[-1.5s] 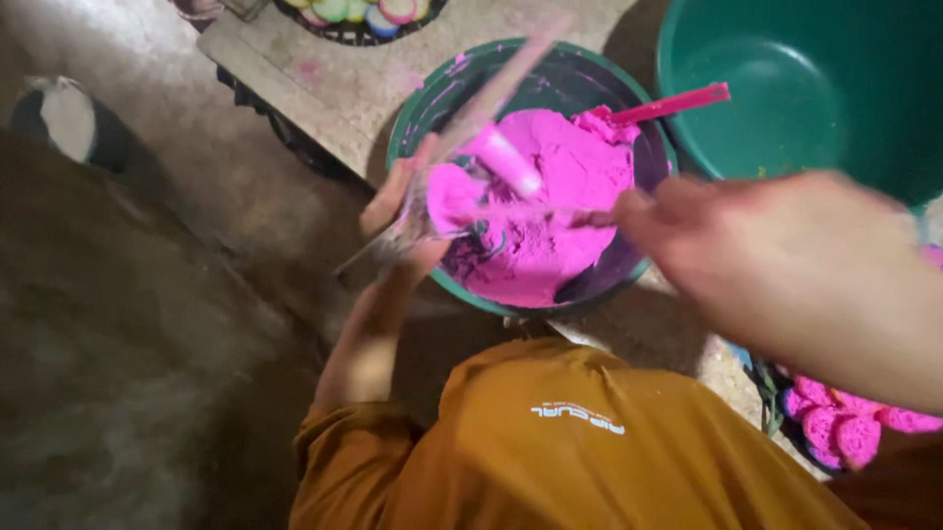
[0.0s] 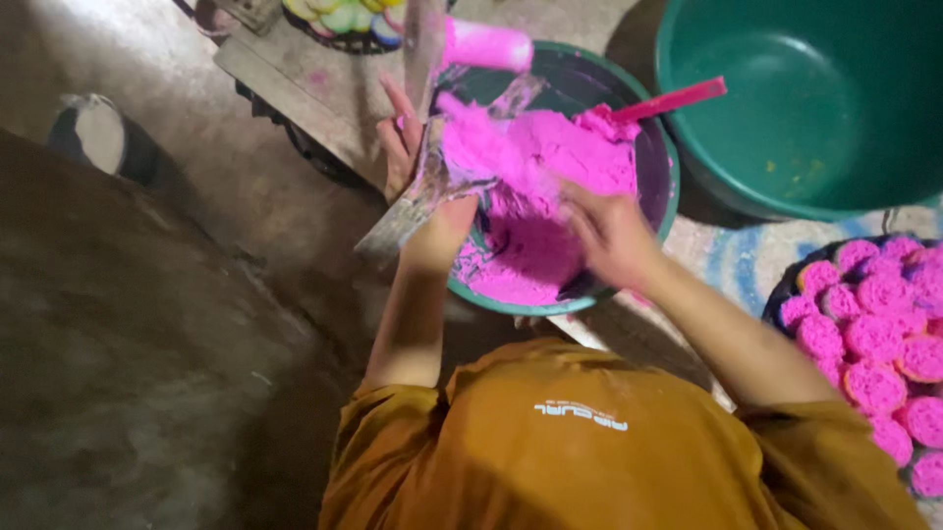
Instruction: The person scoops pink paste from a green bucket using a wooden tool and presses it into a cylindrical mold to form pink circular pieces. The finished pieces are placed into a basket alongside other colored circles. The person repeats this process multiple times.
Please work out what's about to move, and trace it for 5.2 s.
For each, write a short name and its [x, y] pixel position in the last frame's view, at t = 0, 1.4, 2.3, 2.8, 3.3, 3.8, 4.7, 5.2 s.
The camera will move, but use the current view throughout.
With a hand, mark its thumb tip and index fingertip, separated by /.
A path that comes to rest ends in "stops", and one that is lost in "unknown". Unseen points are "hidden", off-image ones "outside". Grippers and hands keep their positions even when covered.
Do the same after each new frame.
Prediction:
wooden dough press with brass cylinder: [449, 132] outside outside outside outside outside outside outside
wooden spatula: [523, 174] [588, 257] stops
round basket of pink pieces and colored molds: [877, 353] [877, 353] [877, 353] [889, 364] outside outside [907, 362] [907, 362]
left hand: [462, 146]/[397, 92] outside [787, 456]/[778, 427] [848, 489]/[846, 481] [900, 440]/[878, 421] [890, 205]/[862, 223] [854, 317]/[863, 297] [854, 340]/[865, 321]
right hand: [569, 211]/[552, 175] outside outside outside outside outside outside outside

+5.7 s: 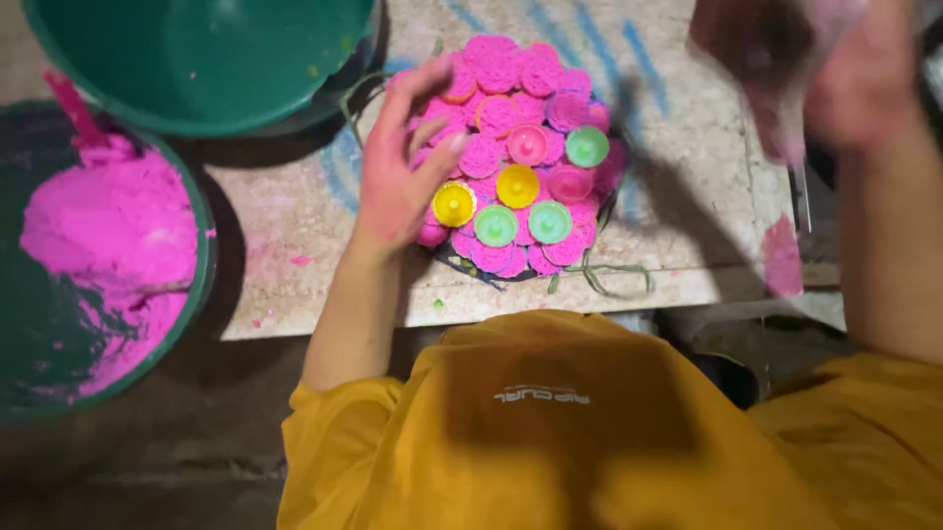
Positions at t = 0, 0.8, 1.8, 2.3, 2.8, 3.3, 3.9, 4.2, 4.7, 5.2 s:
wooden dough press with brass cylinder: [650, 116] [306, 130] [248, 154] [276, 164] [290, 165] [296, 142] [474, 153] [478, 134] [470, 134] [480, 130]
left hand: [451, 138]/[441, 72] [306, 137]/[353, 55] [295, 158]/[315, 145] [300, 144]/[321, 135] [303, 129]/[329, 122] [397, 154]/[411, 139] [381, 95]/[440, 77] [391, 94]/[435, 105] [382, 92]/[424, 109] [384, 87]/[427, 102]

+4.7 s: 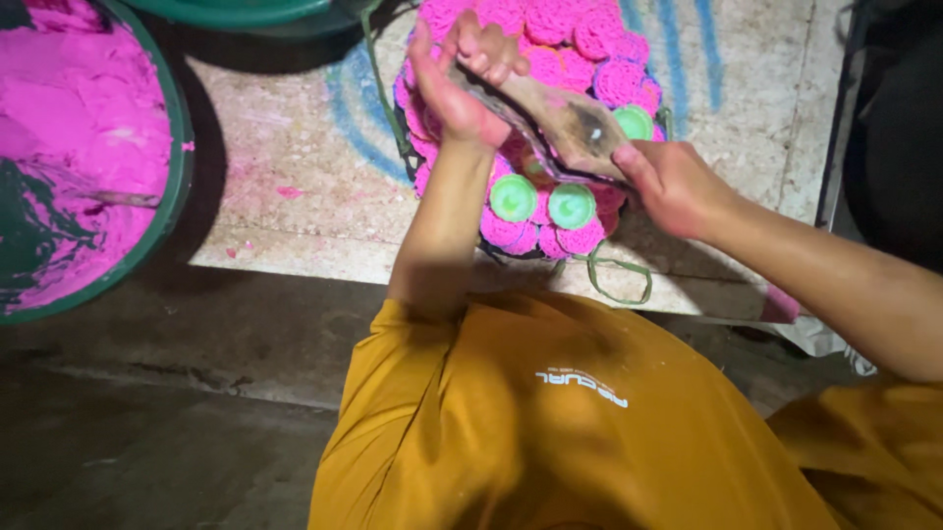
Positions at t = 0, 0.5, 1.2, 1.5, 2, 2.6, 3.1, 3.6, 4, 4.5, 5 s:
wooden dough press with brass cylinder: [563, 128] [567, 123] [603, 89] [603, 102] [674, 68] [457, 447] [93, 462] [66, 267] [83, 247] outside [17, 251]
wooden spatula: [125, 199] [125, 199] [125, 199] [125, 199] [125, 199] [125, 199] [125, 199] [111, 195] [99, 192] [85, 189] [81, 175]
left hand: [419, 21]/[464, 54] [421, 15]/[468, 45] outside/[499, 6] [505, 60]/[547, 84] [542, 202]/[546, 140] [444, 416]/[451, 388] [50, 462]/[80, 405] [77, 325]/[89, 286] [120, 296]/[113, 265] [34, 248]/[14, 239] [69, 238]/[54, 229]
right hand: [620, 147]/[629, 173] [625, 137]/[634, 160] [663, 108]/[670, 130] [677, 127]/[673, 148] [732, 120]/[694, 129] [541, 415]/[498, 338] [153, 427]/[220, 366] outside outside [107, 210]/[74, 172] [85, 169]/[82, 152]

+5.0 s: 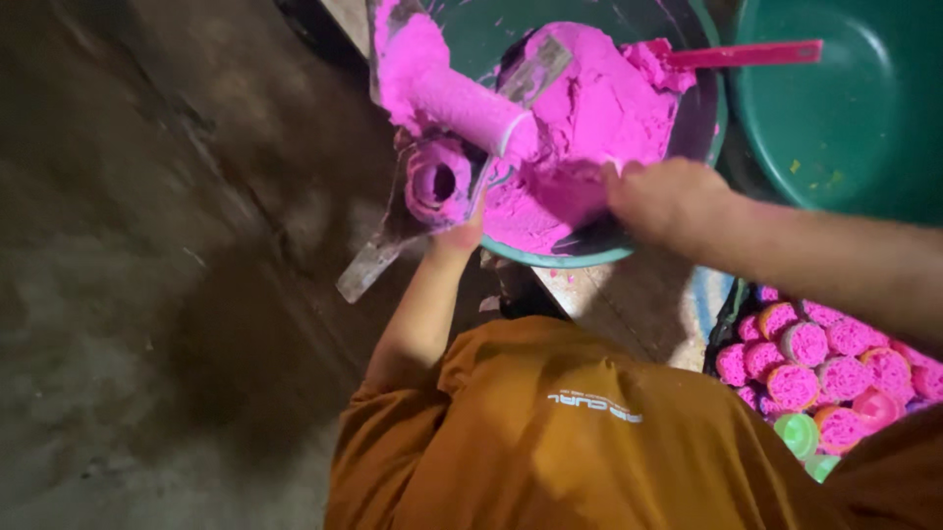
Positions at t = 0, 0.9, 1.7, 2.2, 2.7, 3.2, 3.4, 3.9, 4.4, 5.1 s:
wooden dough press with brass cylinder: [439, 147] [440, 118] [545, 198] [544, 184] [566, 162] [596, 172] [542, 155] [555, 143] [522, 92] [507, 71]
wooden spatula: [582, 174] [622, 207] [656, 247] [641, 234] [669, 217] [633, 216] [674, 173] [633, 197] [559, 184] [599, 137]
left hand: [478, 170]/[473, 155] [432, 133]/[456, 90] [582, 222]/[583, 166] [565, 206]/[584, 169] [586, 182]/[577, 107] [603, 186]/[592, 111] [566, 163]/[555, 98] [561, 166]/[547, 108] [529, 100]/[495, 41] [529, 119]/[509, 57]
right hand: [629, 197]/[619, 174] [726, 253]/[691, 230] [811, 332]/[780, 279] [817, 349]/[787, 280] [813, 312]/[779, 231] [714, 243]/[708, 208] [842, 264]/[841, 247] [744, 261]/[732, 213] [645, 249]/[629, 202] [655, 217]/[645, 174]

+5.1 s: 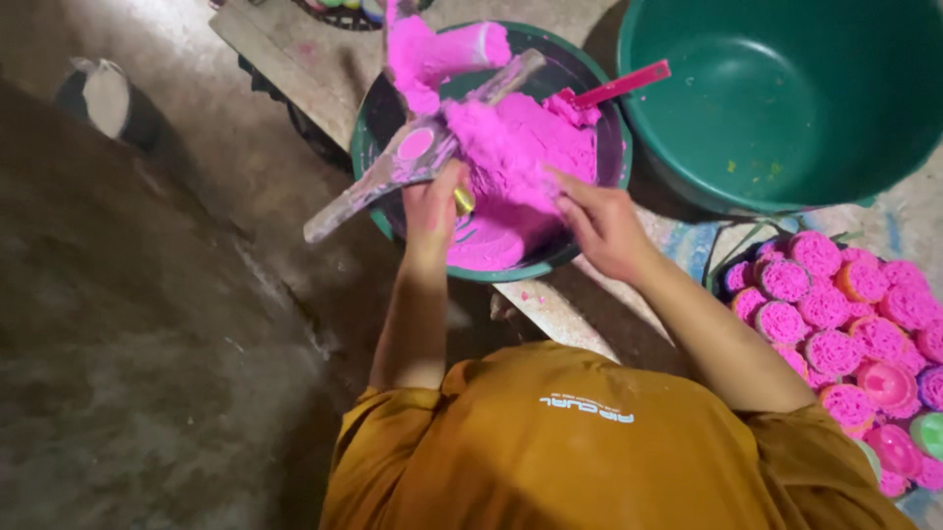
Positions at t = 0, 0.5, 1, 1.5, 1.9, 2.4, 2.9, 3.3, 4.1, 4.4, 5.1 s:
wooden dough press with brass cylinder: [423, 130] [547, 248] [823, 485] outside outside outside outside outside [916, 421] [934, 429] outside
wooden spatula: [516, 166] [528, 200] [540, 232] stops
left hand: [447, 160]/[424, 120] [540, 297]/[575, 276] [770, 457]/[789, 427] outside [815, 462]/[866, 413] [816, 453]/[877, 408] outside [942, 362]/outside [853, 286]/[877, 305] [867, 295]/[890, 310] [888, 280]/[913, 306]
right hand: [561, 216]/[544, 183] [707, 232]/[694, 125] outside outside outside outside outside outside outside/[906, 509] outside outside

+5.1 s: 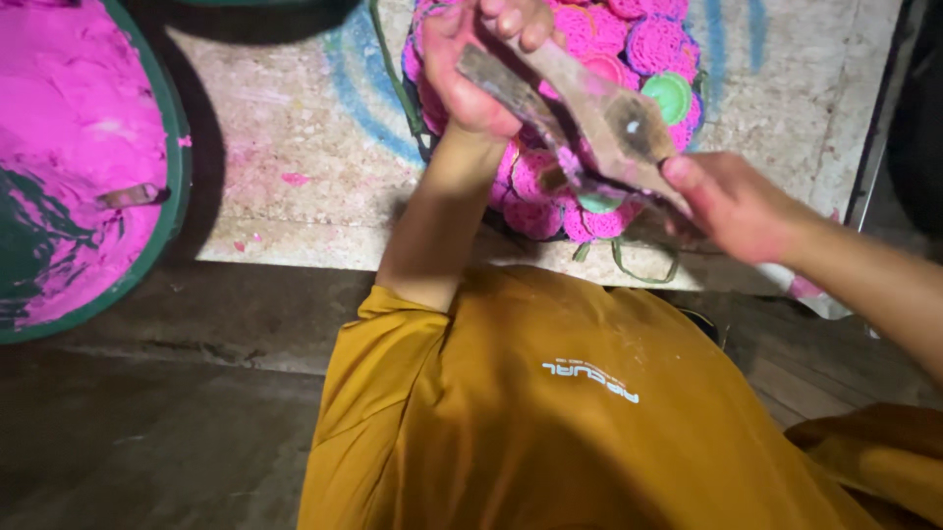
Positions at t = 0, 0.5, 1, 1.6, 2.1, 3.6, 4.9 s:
wooden dough press with brass cylinder: [592, 132] [623, 118] [744, 105] [782, 143] [685, 174] [663, 137] [752, 178]
left hand: outside/[481, 15] [506, 87]/[549, 112] [572, 206]/[599, 180] [601, 189]/[597, 183] [554, 12]/[615, 41] [551, 16]/[569, 48] [589, 201]/[595, 186]
right hand: [667, 164]/[666, 217] [713, 165]/[667, 188] [829, 181]/[727, 172] [852, 228]/[746, 206] [753, 189]/[725, 261] [722, 169]/[724, 202] [807, 252]/[726, 225]

